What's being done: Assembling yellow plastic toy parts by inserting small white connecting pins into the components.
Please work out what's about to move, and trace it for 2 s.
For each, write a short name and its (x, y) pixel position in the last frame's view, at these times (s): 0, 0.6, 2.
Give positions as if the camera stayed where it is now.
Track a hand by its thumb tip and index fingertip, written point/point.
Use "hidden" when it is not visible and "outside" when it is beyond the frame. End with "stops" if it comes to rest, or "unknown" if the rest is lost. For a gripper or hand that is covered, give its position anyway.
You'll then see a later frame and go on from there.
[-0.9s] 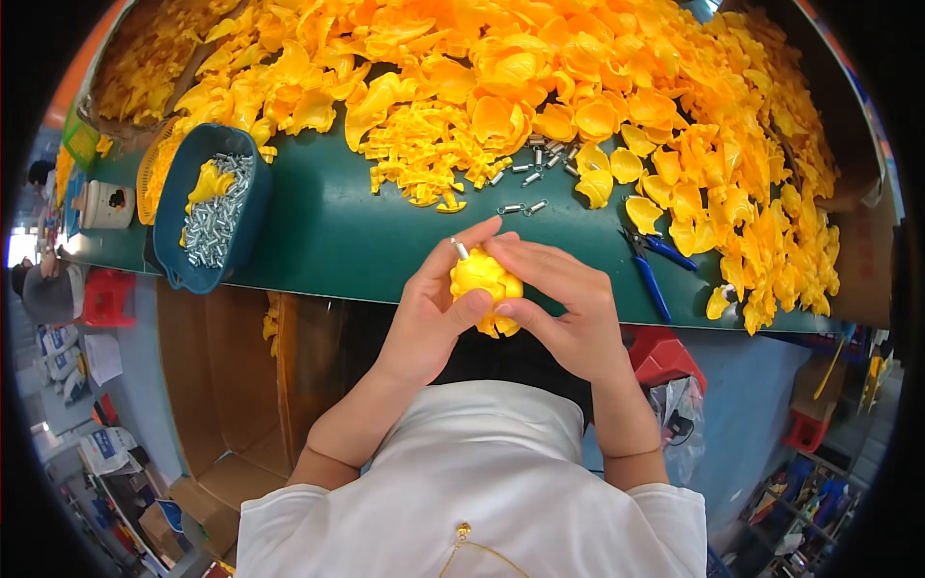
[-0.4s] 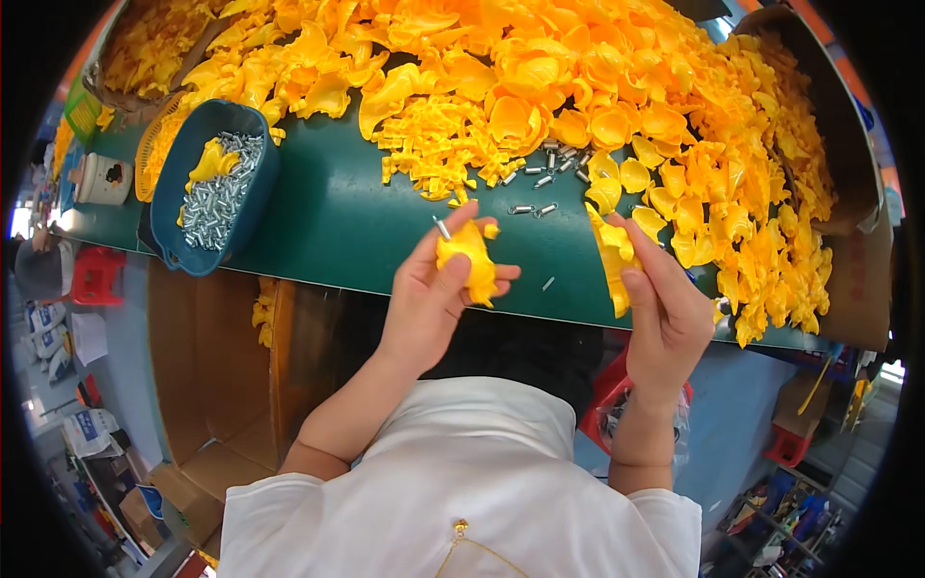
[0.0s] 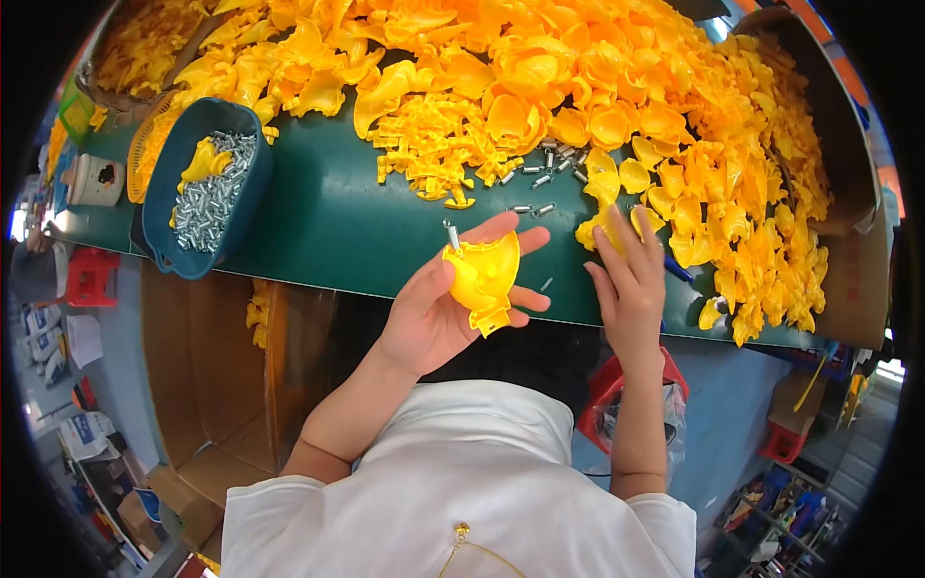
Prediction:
yellow plastic toy shell with tab: (484, 277) (487, 316) (510, 334)
small metal spring: (452, 236) (490, 265) (523, 295)
left hand: (443, 255)/(511, 216) (457, 285)/(513, 269) (487, 298)/(512, 304)
right hand: (604, 266)/(598, 238) (519, 349)/(501, 324) (529, 287)/(519, 288)

